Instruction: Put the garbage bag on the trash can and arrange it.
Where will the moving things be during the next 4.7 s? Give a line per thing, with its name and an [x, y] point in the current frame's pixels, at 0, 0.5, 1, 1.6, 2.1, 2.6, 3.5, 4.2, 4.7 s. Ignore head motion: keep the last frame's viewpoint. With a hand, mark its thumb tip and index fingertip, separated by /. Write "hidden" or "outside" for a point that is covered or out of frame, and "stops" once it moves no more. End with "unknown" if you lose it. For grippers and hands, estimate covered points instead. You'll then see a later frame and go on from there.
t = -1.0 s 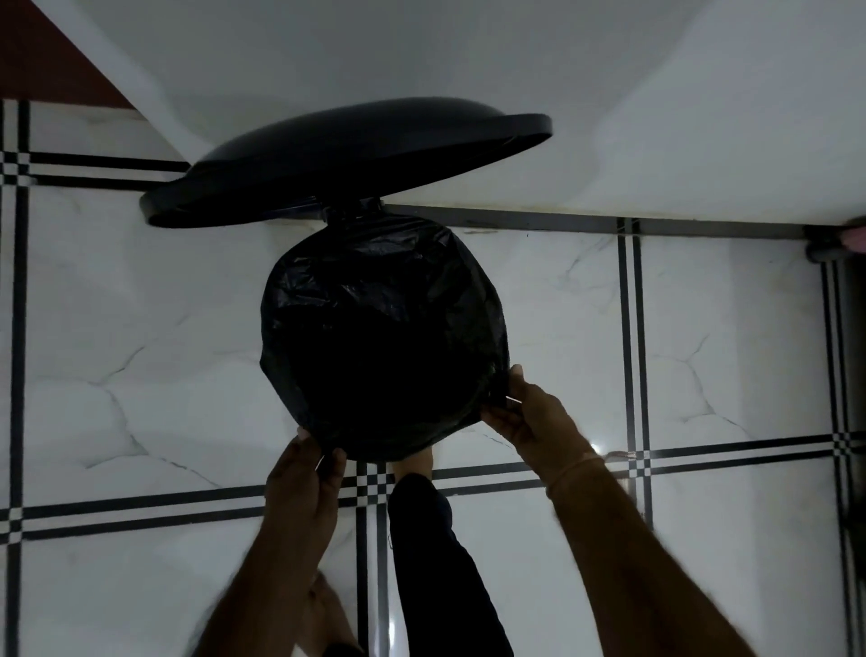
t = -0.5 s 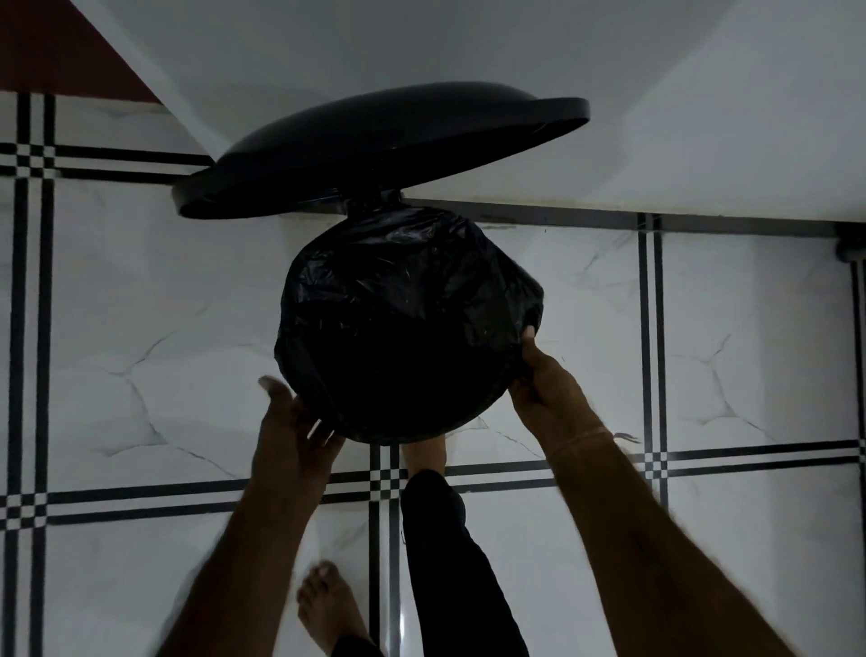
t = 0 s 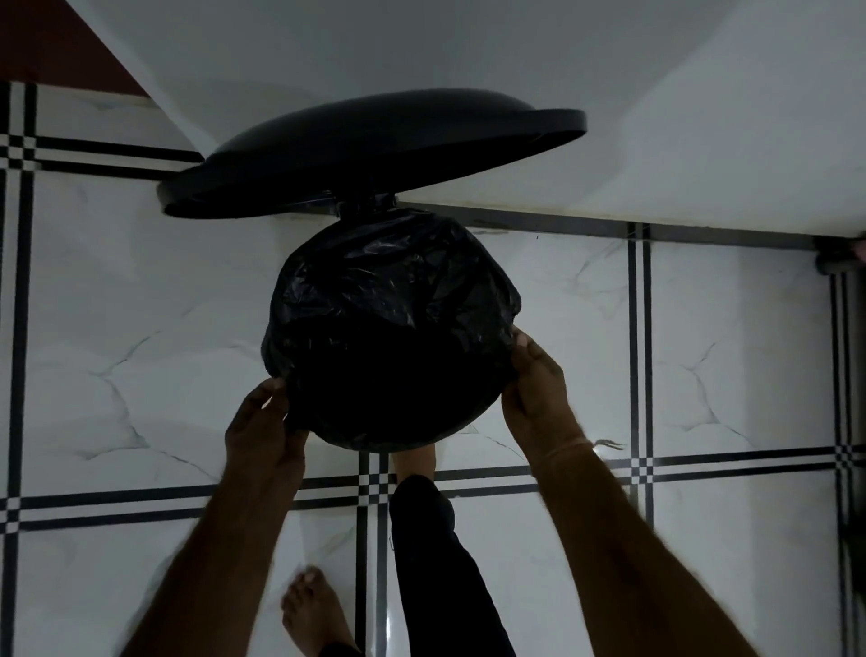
black garbage bag: [390, 329] [391, 330] [392, 329] [391, 330] [390, 331] [391, 332] [390, 329] [390, 335] [401, 379]
black trash can lid: [374, 152] [374, 152] [374, 152] [374, 152] [374, 152] [374, 152] [374, 152] [374, 152] [373, 182]
left hand: [294, 391]/[295, 380] [277, 365]/[294, 364] [291, 367]/[306, 370] [286, 382]/[306, 378] [257, 317]/[274, 328] [285, 259]/[302, 268] [274, 374]/[305, 364] [330, 440]/[357, 420] [187, 166]/[199, 167]
right hand: [507, 350]/[493, 335] [509, 334]/[498, 327] [502, 315]/[506, 314] [509, 314]/[493, 329] [504, 274]/[509, 277] [469, 213]/[458, 253] [519, 315]/[482, 336] [511, 375]/[472, 372] [522, 100]/[506, 135]

